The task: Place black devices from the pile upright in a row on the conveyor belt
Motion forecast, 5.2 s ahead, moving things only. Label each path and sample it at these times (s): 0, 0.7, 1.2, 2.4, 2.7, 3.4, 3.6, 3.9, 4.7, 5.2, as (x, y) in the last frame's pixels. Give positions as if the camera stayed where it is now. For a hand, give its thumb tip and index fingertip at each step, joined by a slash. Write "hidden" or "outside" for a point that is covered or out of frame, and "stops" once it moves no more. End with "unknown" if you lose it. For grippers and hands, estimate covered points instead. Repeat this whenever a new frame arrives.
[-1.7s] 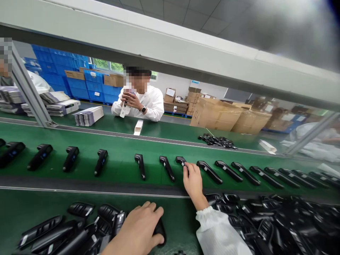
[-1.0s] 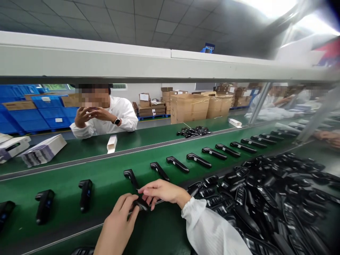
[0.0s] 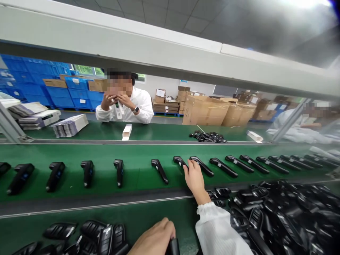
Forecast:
black plastic cover: hidden (152, 237) (149, 212) (161, 172) hidden hidden hidden hidden hidden hidden
black plastic cover: hidden outside outside (144, 248) (149, 243) hidden hidden hidden hidden hidden
black plastic cover: hidden hidden hidden hidden hidden hidden hidden hidden (146, 181) (159, 174)
right hand: (185, 167)/(186, 162) (176, 176)/(174, 172) (184, 176)/(180, 167) (163, 175)/(162, 173) (162, 170)/(160, 167) (154, 179)/(150, 174) (158, 176)/(156, 170) (159, 172)/(159, 167) (147, 178)/(144, 173) (161, 179)/(159, 169)

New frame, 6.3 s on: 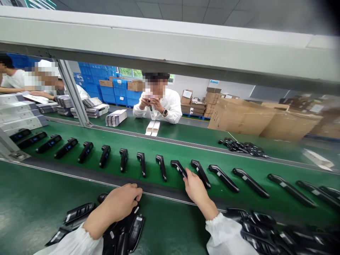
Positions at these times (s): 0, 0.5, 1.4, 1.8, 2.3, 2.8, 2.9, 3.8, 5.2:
black plastic cover: hidden (162, 191) (185, 173) hidden hidden hidden hidden hidden hidden
black plastic cover: (136, 231) (136, 231) (149, 215) (159, 205) (180, 175) hidden hidden hidden hidden
black plastic cover: hidden hidden hidden hidden (128, 215) (158, 186) (164, 188) hidden hidden
left hand: (132, 200)/(137, 203) (163, 186)/(160, 189) (149, 202)/(154, 205) (156, 194)/(168, 199) (121, 218)/(127, 211) (156, 189)/(160, 190) (159, 193)/(164, 195) (116, 202)/(117, 203) unknown
right hand: (187, 177)/(185, 170) (169, 185)/(164, 178) (187, 175)/(188, 171) (162, 198)/(156, 198) (184, 180)/(181, 171) (172, 175)/(167, 180) (166, 179)/(160, 186) (187, 178)/(184, 170) (190, 168)/(192, 161)

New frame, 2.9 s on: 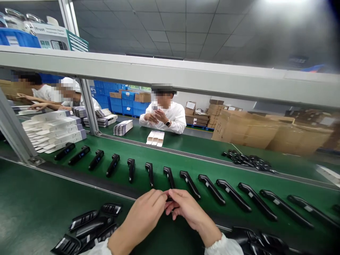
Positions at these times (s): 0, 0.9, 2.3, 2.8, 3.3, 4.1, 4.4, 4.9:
black handheld thermometer: hidden hidden (199, 176) (208, 176) (217, 177) (226, 178) (229, 178) (239, 181)
black plastic cover: hidden hidden hidden hidden (170, 217) (189, 209) (194, 212) (211, 217)
left hand: (164, 201)/(168, 204) (123, 208)/(124, 209) unknown
right hand: (170, 188)/(164, 195) (190, 190)/(187, 181) (194, 179)/(196, 173) (208, 183)/(212, 184) (215, 184)/(220, 187) unknown

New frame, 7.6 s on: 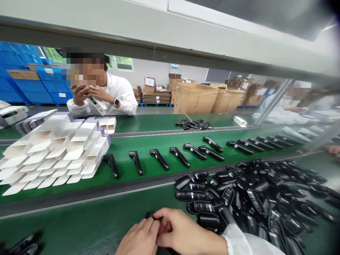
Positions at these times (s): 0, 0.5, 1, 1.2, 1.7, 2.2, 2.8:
black plastic cover: (153, 218) (191, 160) (195, 154) hidden hidden hidden hidden
black plastic cover: hidden hidden hidden (167, 190) (188, 173) (206, 157) (201, 152)
right hand: (159, 244)/(152, 222) (188, 168)/(187, 163) (196, 156)/(196, 150) (189, 159)/(189, 150) (186, 177)/(182, 170) (203, 157)/(201, 151) (200, 153)/(202, 151)

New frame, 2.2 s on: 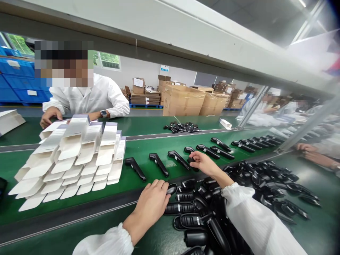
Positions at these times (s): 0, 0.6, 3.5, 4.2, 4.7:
black plastic cover: (193, 164) (189, 157) hidden hidden hidden
left hand: (167, 193)/(169, 188) (164, 191)/(167, 181) outside outside outside
right hand: (190, 165)/(188, 158) (188, 159)/(190, 157) outside outside outside

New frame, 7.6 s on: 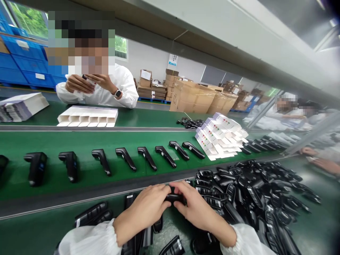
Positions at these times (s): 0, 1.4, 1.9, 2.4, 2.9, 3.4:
black plastic cover: (174, 198) (166, 173) (181, 158) hidden hidden hidden
black plastic cover: hidden hidden hidden (161, 184) (183, 158) hidden
black plastic cover: hidden hidden hidden hidden (131, 203) (142, 189)
left hand: (169, 202)/(171, 196) (166, 191)/(166, 179) (152, 225)/(161, 212) (164, 188)/(163, 186) (142, 205)/(142, 191) (137, 196)/(137, 200)
right hand: (178, 202)/(171, 183) (171, 170)/(169, 166) (183, 161)/(182, 157) (174, 170)/(172, 166) (182, 163)/(179, 158) (186, 157)/(187, 152)

